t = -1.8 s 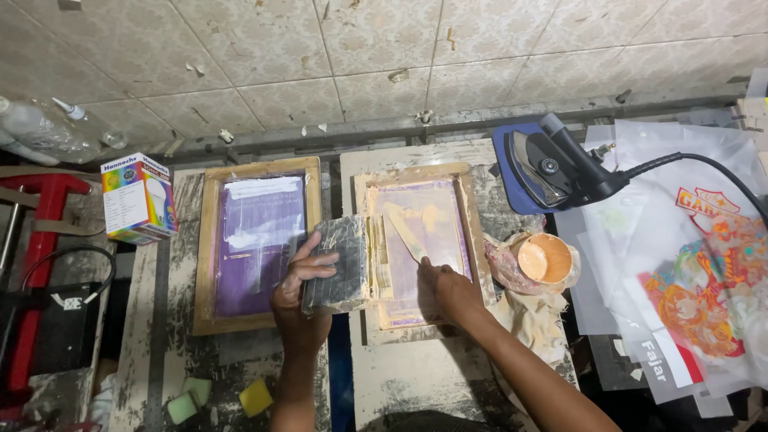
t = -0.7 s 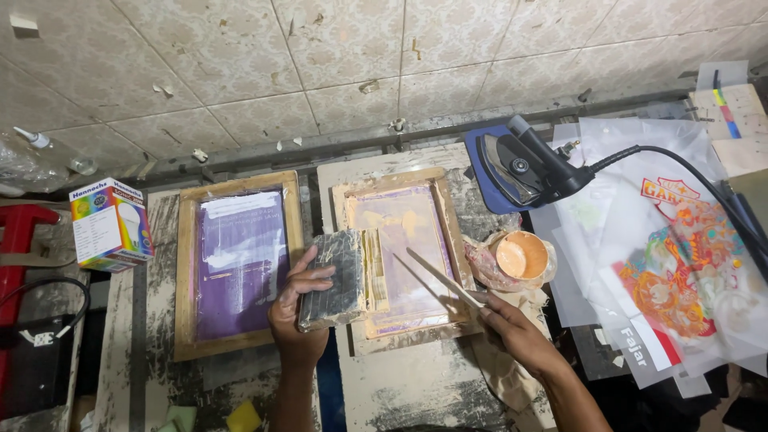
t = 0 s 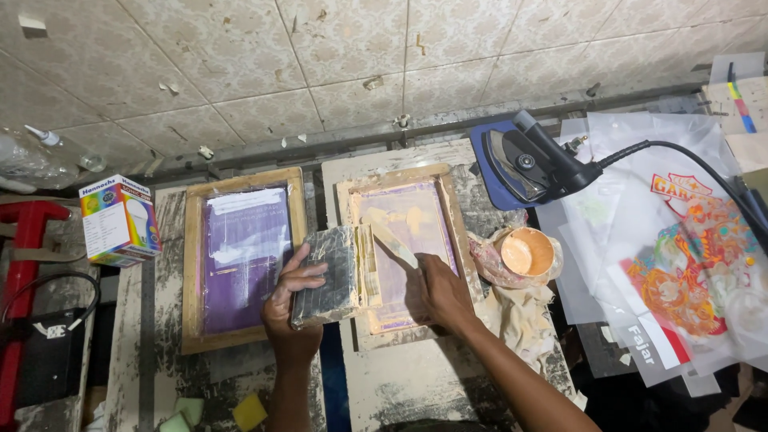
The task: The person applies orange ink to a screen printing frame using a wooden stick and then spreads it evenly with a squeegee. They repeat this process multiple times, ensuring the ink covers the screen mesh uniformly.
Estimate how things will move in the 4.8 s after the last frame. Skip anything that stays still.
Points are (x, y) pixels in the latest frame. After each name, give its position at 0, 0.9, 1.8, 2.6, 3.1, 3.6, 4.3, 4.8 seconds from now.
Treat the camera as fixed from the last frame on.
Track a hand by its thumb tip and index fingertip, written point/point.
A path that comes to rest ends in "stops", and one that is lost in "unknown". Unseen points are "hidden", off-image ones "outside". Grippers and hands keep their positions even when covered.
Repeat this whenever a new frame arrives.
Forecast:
metal-handled squeegee: (336, 274) (336, 273) (356, 274) (412, 295) (400, 234) (382, 194) (388, 220) (392, 215)
cream-colored ink spatula: (406, 254) (424, 275) (551, 301) (524, 267) stops
left hand: (311, 355)/(279, 294) (319, 346)/(280, 290) (330, 348)/(304, 289) (406, 299)/(406, 298) (380, 282)/(367, 282) (366, 276)/(364, 271) stops
right hand: (420, 271)/(415, 262) (447, 292)/(453, 286) (570, 339)/(561, 321) (436, 364)/(418, 301) (429, 238)/(415, 235) (394, 194)/(391, 193) (400, 220)/(397, 223) (420, 222)/(421, 220)

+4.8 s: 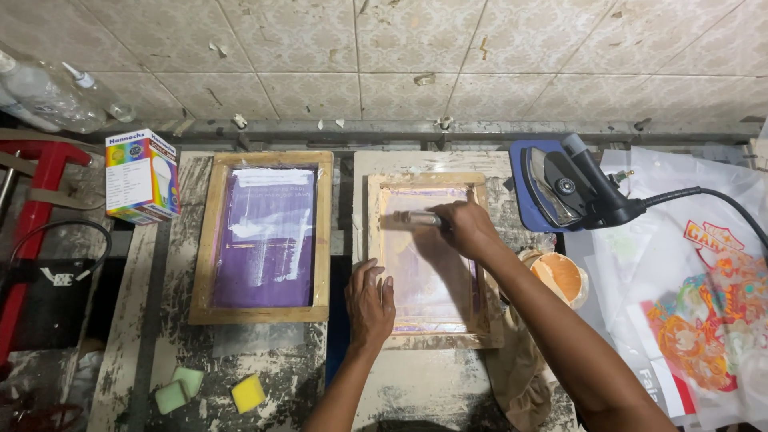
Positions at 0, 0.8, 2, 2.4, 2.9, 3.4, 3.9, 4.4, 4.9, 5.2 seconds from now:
metal-handled squeegee: (418, 220) (414, 216) (417, 218) (416, 249) (418, 234) (414, 262) (415, 258) (417, 253) (419, 256) (419, 213)
right hand: (445, 232)/(446, 229) (435, 232)/(430, 225) (430, 229)/(432, 229) (438, 258)/(436, 255) (434, 235)/(428, 222) (433, 265)/(430, 266) (426, 255)/(427, 260) (426, 271)/(432, 269) (420, 267)/(416, 261) (431, 226)/(433, 225)

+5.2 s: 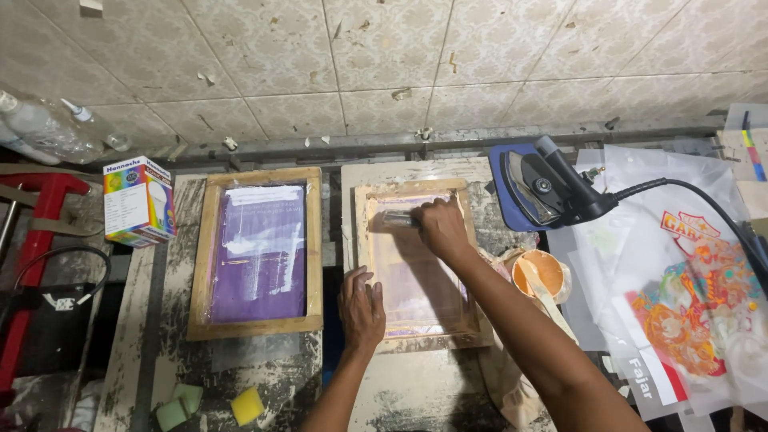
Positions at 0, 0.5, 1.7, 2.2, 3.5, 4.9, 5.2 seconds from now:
metal-handled squeegee: (408, 218) (407, 243) (406, 237) (405, 220) (410, 256) (405, 237) (408, 264)
right hand: (420, 230)/(422, 229) (412, 240)/(410, 234) (410, 251)/(409, 247) (418, 227)/(419, 228) (423, 263)/(410, 253) (415, 235)/(407, 229) (420, 258)/(419, 266)

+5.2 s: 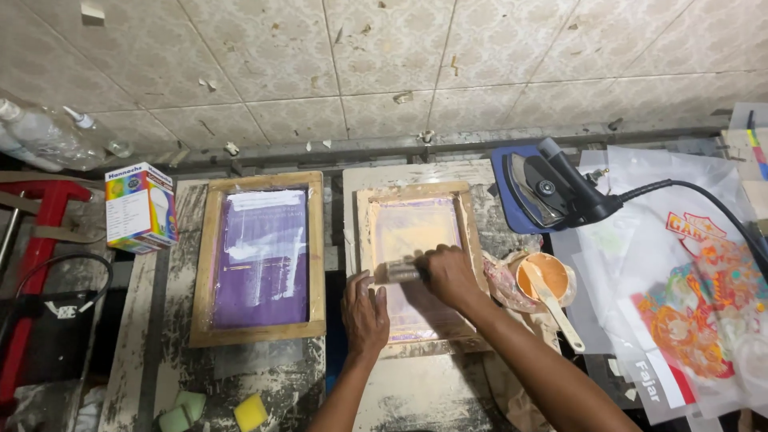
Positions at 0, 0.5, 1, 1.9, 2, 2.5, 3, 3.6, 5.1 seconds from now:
metal-handled squeegee: (410, 269) (410, 258) (411, 257) (407, 244) (409, 246) (408, 227) (409, 235) (401, 219) (412, 264)
right hand: (423, 262)/(422, 271) (419, 257)/(418, 257) (414, 265)/(412, 268) (423, 241)/(420, 245) (412, 243)/(411, 253) (418, 226)/(419, 233) (414, 234)/(412, 244) (409, 217)/(409, 222) (425, 266)/(421, 265)

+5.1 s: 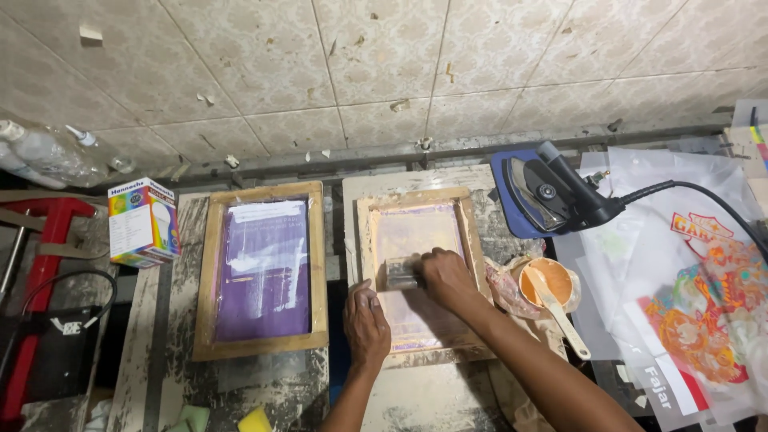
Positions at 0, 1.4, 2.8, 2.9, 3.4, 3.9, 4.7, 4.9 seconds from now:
metal-handled squeegee: (413, 271) (410, 245) (412, 274) (410, 261) (413, 274) (413, 268) (411, 273) (410, 241)
right hand: (426, 273)/(422, 273) (418, 253)/(422, 257) (427, 285)/(428, 286) (427, 272)/(427, 269) (430, 284)/(432, 283) (417, 277)/(418, 279) (430, 267)/(428, 272) (417, 249)/(414, 245)

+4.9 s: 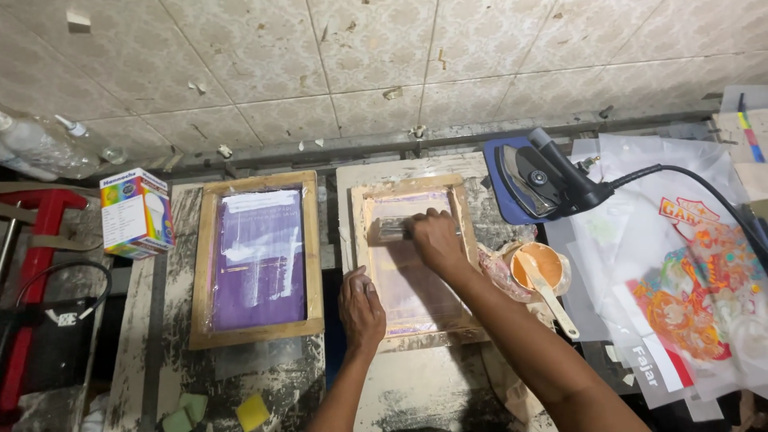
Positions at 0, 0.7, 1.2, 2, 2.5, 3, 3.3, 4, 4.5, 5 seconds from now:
metal-handled squeegee: (404, 228) (406, 246) (403, 240) (409, 262) (407, 250) (401, 220) (408, 264) (405, 228) (409, 265) (410, 256)
right hand: (411, 236)/(408, 232) (412, 236)/(418, 258) (409, 233)/(402, 248) (425, 273)/(428, 271) (414, 253)/(412, 258) (404, 213)/(413, 229) (426, 275)/(428, 274) (419, 233)/(424, 237) (426, 275)/(429, 273) (420, 266)/(419, 269)

